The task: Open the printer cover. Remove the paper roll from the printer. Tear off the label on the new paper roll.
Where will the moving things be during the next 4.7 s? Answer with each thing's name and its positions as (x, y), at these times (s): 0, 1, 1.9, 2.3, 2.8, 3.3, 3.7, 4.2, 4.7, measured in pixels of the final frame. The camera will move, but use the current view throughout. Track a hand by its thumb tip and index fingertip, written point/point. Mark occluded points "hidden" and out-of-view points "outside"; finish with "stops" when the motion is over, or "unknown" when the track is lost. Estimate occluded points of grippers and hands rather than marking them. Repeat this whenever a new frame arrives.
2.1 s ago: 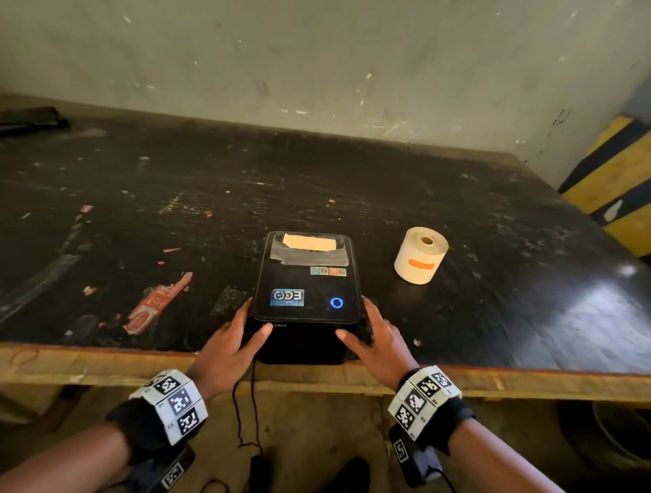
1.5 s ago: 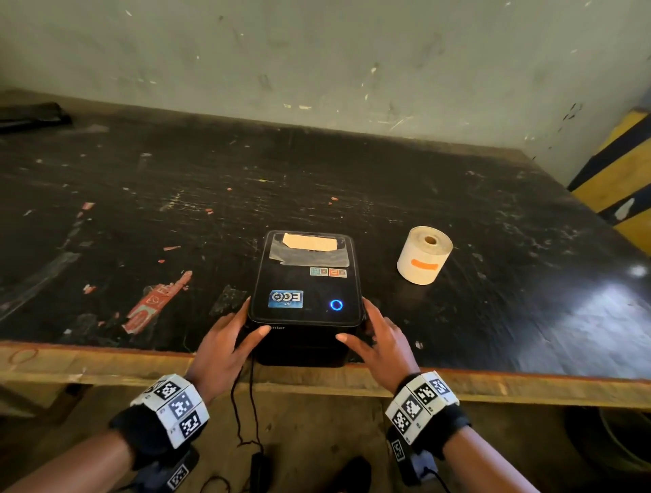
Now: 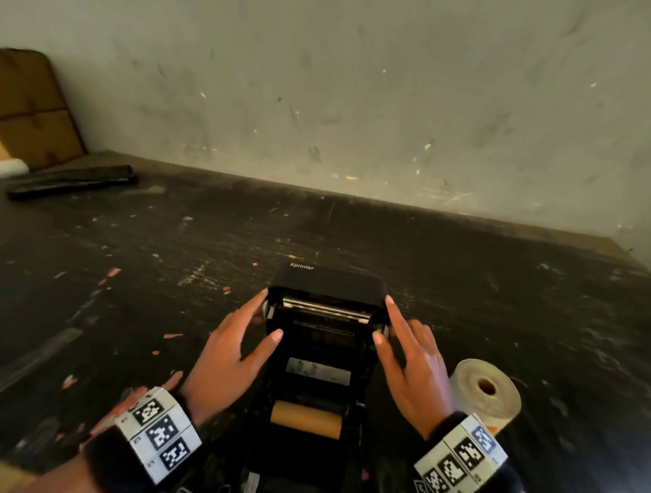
brown cardboard core: (306, 420) (292, 419) (526, 474) outside outside outside (488, 484) outside outside
black roll spindle: hidden (286, 421) (546, 482) outside outside outside outside outside outside
flat black spindle guide: hidden hidden (470, 454) (494, 481) (427, 461) hidden hidden hidden hidden
orange label strip: (492, 430) (492, 430) (492, 430) (492, 430) (492, 430) (492, 430) (492, 430) (492, 430) (480, 426)
left hand: (281, 335)/(272, 286) (271, 436)/(268, 361) (489, 461)/(473, 409) (508, 473)/(487, 431) (438, 471)/(427, 435) outside/(512, 480) (478, 485)/(475, 456) outside/(473, 472) (479, 459)/(462, 396)
right hand: (376, 340)/(388, 295) (330, 459)/(344, 392) outside/(540, 458) outside/(556, 485) outside/(565, 483) outside/(538, 484) outside outside (505, 439)/(484, 385)

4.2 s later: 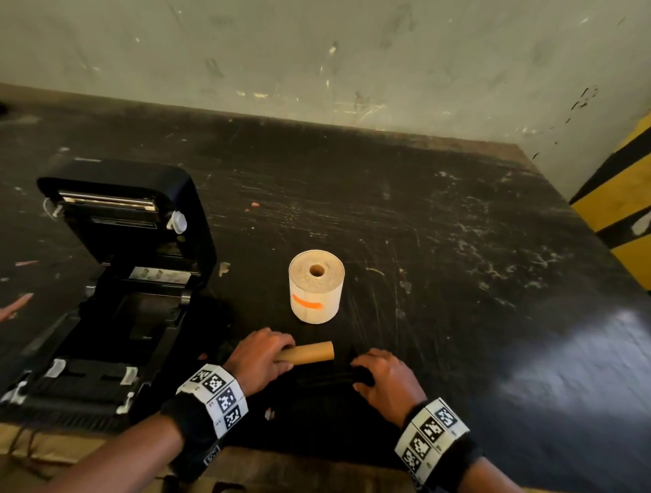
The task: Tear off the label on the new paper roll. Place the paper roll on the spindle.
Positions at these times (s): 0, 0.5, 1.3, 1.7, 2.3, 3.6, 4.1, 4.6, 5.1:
white paper roll: (315, 287) (314, 285) (346, 303) (324, 306) stops
black roll spindle: (331, 378) (333, 382) (333, 382) (333, 382) (333, 382) (333, 382) (333, 382) (355, 374) (403, 331)
orange label strip: (307, 303) (306, 303) (350, 295) (331, 300) (331, 307) (411, 388) stops
left hand: (297, 360)/(299, 341) (298, 328)/(293, 281) (337, 312)/(340, 274) (314, 313)/(322, 277) (310, 321)/(321, 287) (306, 316)/(321, 281) (304, 319)/(320, 285) (302, 313)/(321, 284) (300, 313)/(321, 286)
right hand: (353, 379)/(347, 355) (319, 309)/(303, 266) (366, 297)/(372, 259) (343, 305)/(340, 277) (329, 297)/(327, 281) (410, 388)/(404, 367) (363, 368)/(370, 357) (382, 365)/(385, 353) (423, 332)/(429, 320)

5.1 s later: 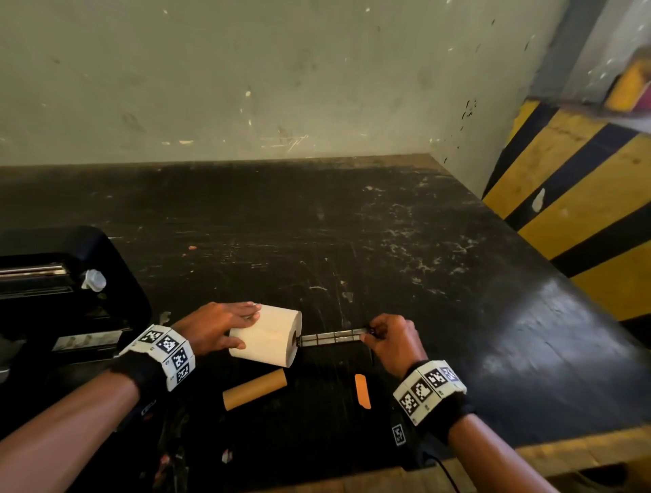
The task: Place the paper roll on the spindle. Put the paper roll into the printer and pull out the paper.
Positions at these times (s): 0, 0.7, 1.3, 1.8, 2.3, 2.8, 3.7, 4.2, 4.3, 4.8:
white paper roll: (267, 334) (267, 328) stops
black roll spindle: (337, 336) (313, 324) hidden hidden hidden hidden hidden hidden hidden hidden
flat black spindle guide: hidden hidden hidden hidden hidden (200, 364) (214, 351) (232, 330) stops
left hand: (244, 343)/(262, 313) (254, 342)/(260, 309) (257, 331)/(260, 297) (260, 337)/(260, 304) (255, 341)/(259, 307) (209, 360)/(211, 339) (212, 352)/(208, 345) (229, 331)/(232, 319) (229, 332)/(231, 319) (227, 341)/(233, 315)
right hand: (363, 334)/(367, 321) (335, 325)/(338, 317) (305, 326)/(297, 320) (293, 312)/(287, 290) (271, 334)/(279, 295) stops

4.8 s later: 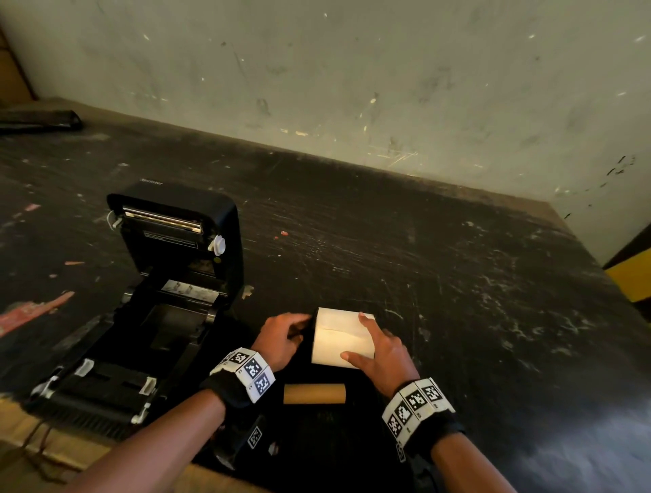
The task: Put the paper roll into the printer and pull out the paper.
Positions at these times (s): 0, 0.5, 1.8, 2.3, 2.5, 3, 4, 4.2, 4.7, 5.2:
white paper roll: (343, 337) (344, 337) (344, 338) (345, 337) (345, 336) (339, 333) (124, 309) (128, 313) (137, 316) (143, 321)
left hand: (299, 337)/(311, 314) (305, 337)/(310, 310) (311, 340)/(323, 302) (323, 350)/(325, 302) (331, 346)/(324, 304) (320, 343)/(318, 297) (97, 317)/(120, 267) (111, 313)/(128, 268) (118, 320)/(130, 271) (115, 332)/(132, 286)
right hand: (344, 352)/(362, 314) (346, 350)/(362, 312) (345, 350)/(362, 312) (345, 350)/(362, 313) (344, 350)/(361, 314) (344, 348)/(356, 311) (120, 326)/(161, 286) (112, 326)/(169, 286) (137, 329)/(173, 292) (148, 337)/(177, 298)

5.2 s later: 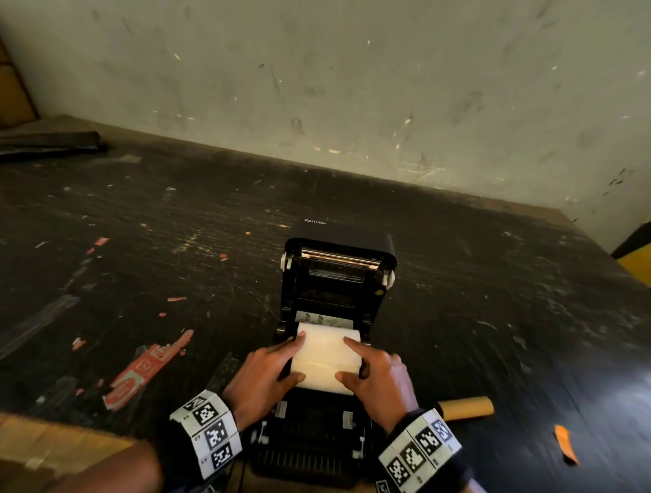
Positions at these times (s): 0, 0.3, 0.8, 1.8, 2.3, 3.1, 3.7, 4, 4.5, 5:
left hand: (307, 372)/(307, 324) (304, 367)/(310, 331) (309, 366)/(312, 340) (294, 391)/(286, 383) (294, 394)/(287, 385) (291, 394)/(287, 383) (289, 398)/(296, 384) (305, 471)/(312, 428) outside/(299, 481) outside
right hand: (336, 373)/(346, 332) (342, 375)/(346, 337) (345, 381)/(340, 357) (348, 400)/(354, 386) (348, 399)/(356, 383) (349, 392)/(359, 375) (350, 408)/(353, 383) (323, 478)/(317, 431) outside outside

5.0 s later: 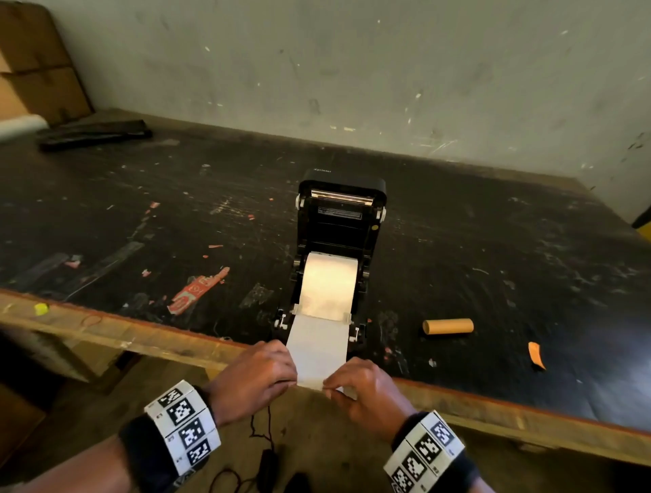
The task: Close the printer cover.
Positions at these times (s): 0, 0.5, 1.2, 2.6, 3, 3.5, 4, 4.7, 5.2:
black printer cover: (341, 207) (341, 207) (341, 201) (326, 283) stops
left hand: (304, 389)/(304, 383) (304, 257)/(311, 251) (306, 183)/(313, 174) (302, 325)/(288, 275) stops
right hand: (324, 389)/(318, 380) (360, 253)/(354, 245) (375, 190)/(371, 196) (343, 336)/(360, 285) (341, 339)/(361, 286) stops

